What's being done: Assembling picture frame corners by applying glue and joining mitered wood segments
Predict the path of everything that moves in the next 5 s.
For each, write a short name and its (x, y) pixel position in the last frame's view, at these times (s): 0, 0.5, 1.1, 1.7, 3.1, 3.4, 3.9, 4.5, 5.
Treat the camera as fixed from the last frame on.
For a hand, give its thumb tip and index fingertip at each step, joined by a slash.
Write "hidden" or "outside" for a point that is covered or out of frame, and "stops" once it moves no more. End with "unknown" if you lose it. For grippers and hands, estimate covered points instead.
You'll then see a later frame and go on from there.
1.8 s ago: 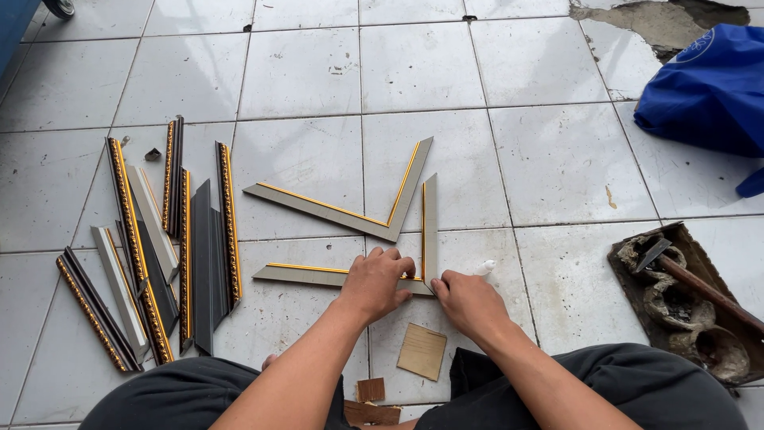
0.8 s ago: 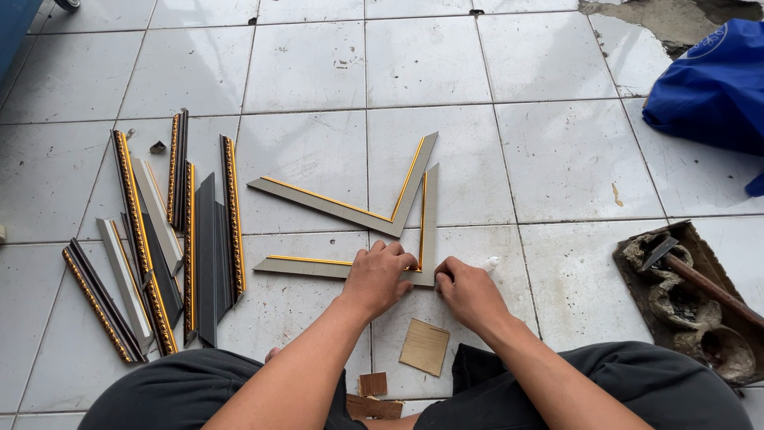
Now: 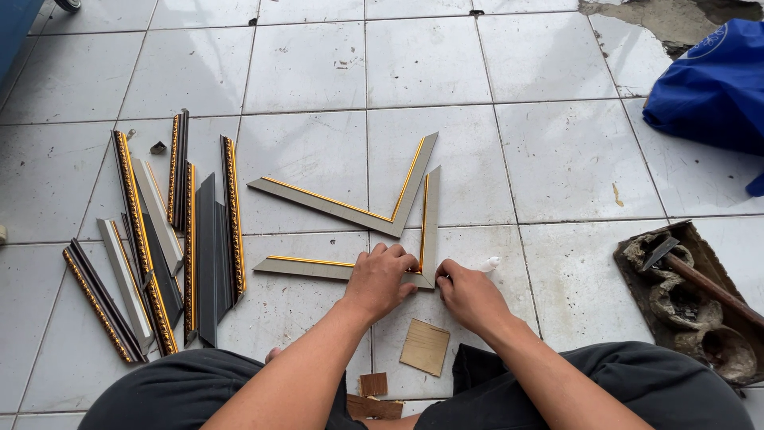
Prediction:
small white glue bottle: (491, 265) (491, 265) (491, 265) (491, 265) (491, 265) (491, 265) (467, 275) (450, 288) (452, 291)
left hand: (409, 286)/(412, 269) (409, 287)/(411, 269) (410, 285)/(413, 266) (405, 280)/(428, 264) (410, 277)/(429, 265) (411, 279)/(426, 269) stops
right hand: (444, 280)/(441, 283) (443, 282)/(438, 285) (434, 278)/(437, 283) (434, 281)/(439, 280) (538, 211)/(541, 211) (498, 284)/(499, 244) (464, 287)/(467, 284) (451, 302)/(459, 305) (450, 303)/(462, 308)

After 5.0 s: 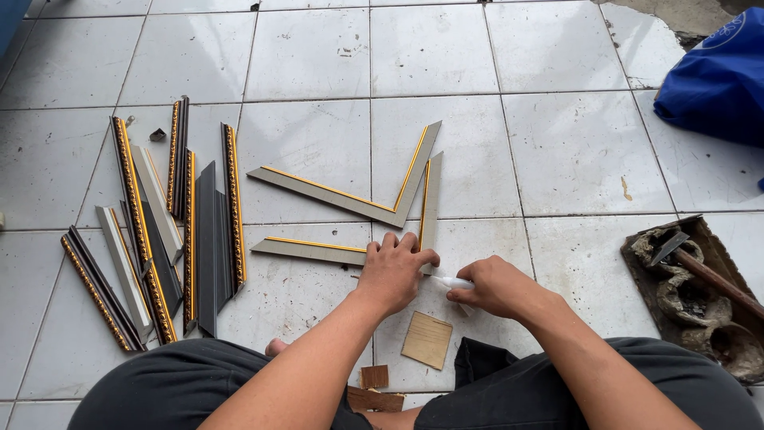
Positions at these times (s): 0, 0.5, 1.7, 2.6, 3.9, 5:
small white glue bottle: (456, 283) (456, 281) (457, 279) (488, 240) stops
left hand: (415, 271)/(429, 263) (415, 271)/(429, 263) (415, 271)/(429, 263) (413, 272)/(427, 262) (413, 271)/(427, 261) (418, 264)/(411, 250)
right hand: (454, 295)/(466, 301) (453, 293)/(467, 301) (455, 288)/(467, 300) (486, 254)/(483, 235) (413, 320)/(435, 321) (448, 249)/(444, 266)

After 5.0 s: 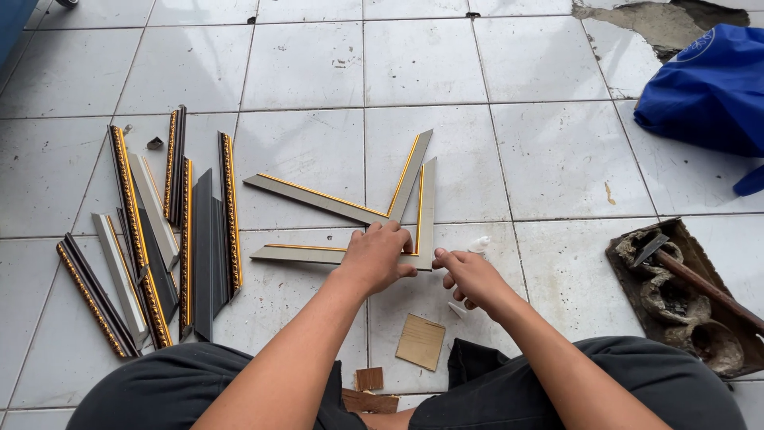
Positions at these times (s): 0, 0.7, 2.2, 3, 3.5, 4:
L-shaped grey frame corner with gold trim: (424, 257) (434, 249) (441, 227) (439, 218) (414, 223) (410, 224)
left hand: (410, 269)/(404, 255) (436, 295)/(411, 304) (428, 221)/(423, 203) (439, 247)/(448, 173) (415, 237)/(423, 210) (408, 239)/(416, 213)
right hand: (440, 254)/(436, 271) (422, 257)/(443, 274) (464, 231)/(462, 223) (440, 233)/(443, 206) (444, 248)/(439, 238) (484, 260)/(485, 231)

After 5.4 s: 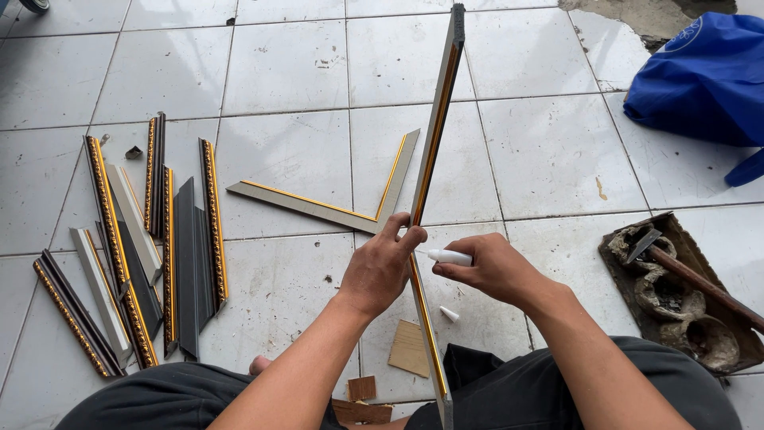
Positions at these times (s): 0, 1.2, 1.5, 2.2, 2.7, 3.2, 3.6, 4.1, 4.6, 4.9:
small white glue bottle: (451, 257) (451, 256) (451, 257) (462, 249) (472, 253) (474, 253) (471, 254) (471, 254) hidden hidden
white conical glue cap: (449, 313) (449, 313) (449, 313) (449, 313) (449, 313) (449, 313) (449, 313) (446, 307) (423, 251) (417, 251)
right hand: (442, 274)/(441, 269) (435, 267)/(455, 285) (433, 267)/(455, 284) (464, 259)/(459, 250) (483, 266)/(466, 252) (480, 269)/(466, 244) (499, 270)/(497, 250) (446, 315)/(454, 308) (423, 257)/(420, 237) (421, 255)/(421, 246)

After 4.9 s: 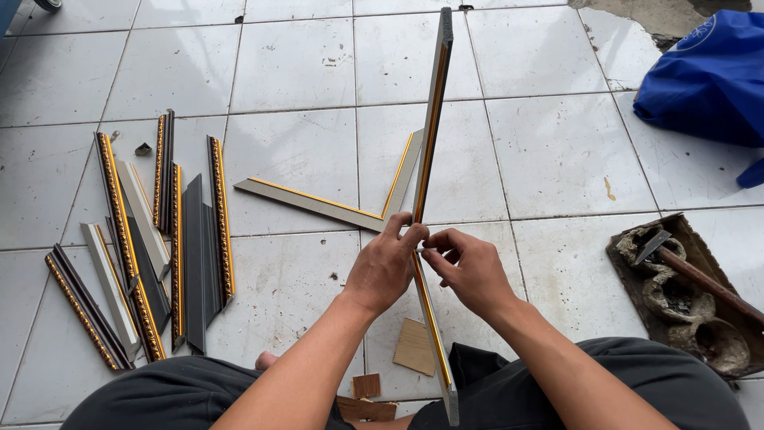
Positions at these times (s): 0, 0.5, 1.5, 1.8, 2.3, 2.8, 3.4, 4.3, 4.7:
L-shaped grey frame corner with gold trim: (418, 221) (419, 223) (414, 241) (418, 243) (416, 242) (422, 241) (411, 242) (417, 231) (419, 256)
white conical glue cap: (423, 250) (427, 244) (437, 233) (432, 231) (427, 242) hidden hidden hidden hidden
left hand: (400, 252)/(424, 240) (403, 252)/(427, 240) (408, 254)/(419, 236) (408, 254)/(415, 236) (408, 245)/(413, 234) (415, 249)/(420, 237) (395, 248)/(408, 233) (400, 262)/(415, 244) (400, 265)/(417, 248)
right hand: (426, 253)/(426, 245) (429, 246)/(431, 258) (433, 242)/(441, 220) (433, 237)/(430, 232) (423, 247)/(425, 240) (421, 247)/(425, 242) (445, 241)/(445, 239) (419, 327)/(443, 326) (421, 282)/(431, 304)

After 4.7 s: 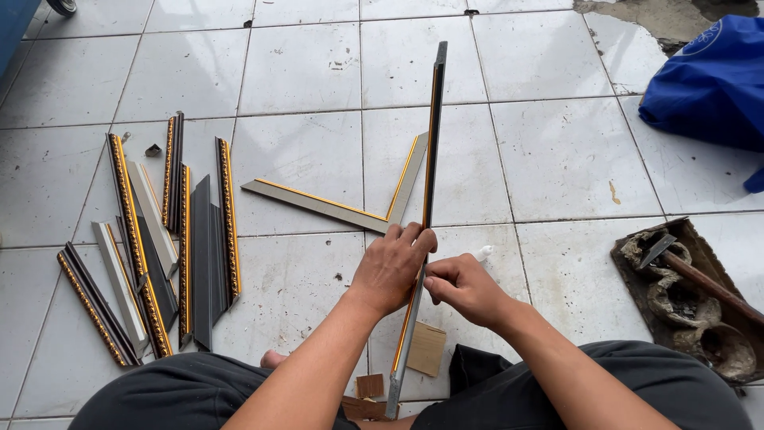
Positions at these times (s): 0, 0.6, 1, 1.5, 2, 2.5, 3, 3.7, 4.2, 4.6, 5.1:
L-shaped grey frame corner with gold trim: (425, 257) (403, 240) (425, 232) (456, 214) (427, 241) (408, 244) (411, 245) stops
small white glue bottle: (482, 254) (482, 254) (482, 254) (482, 254) (484, 253) (485, 252) (445, 254) stops
left hand: (406, 265)/(423, 249) (392, 262)/(405, 228) (427, 247)/(402, 191) (430, 233)/(433, 222) (430, 252)/(431, 232) (390, 234)/(364, 234) (391, 232)/(368, 239) stops
right hand: (427, 282)/(436, 304) (403, 304)/(416, 247) (486, 214)/(468, 230) (509, 212)/(492, 200) (435, 238)/(432, 211) (479, 267)/(474, 243) (434, 263)/(443, 271) (434, 270)/(438, 276) (432, 265)/(442, 282) stops

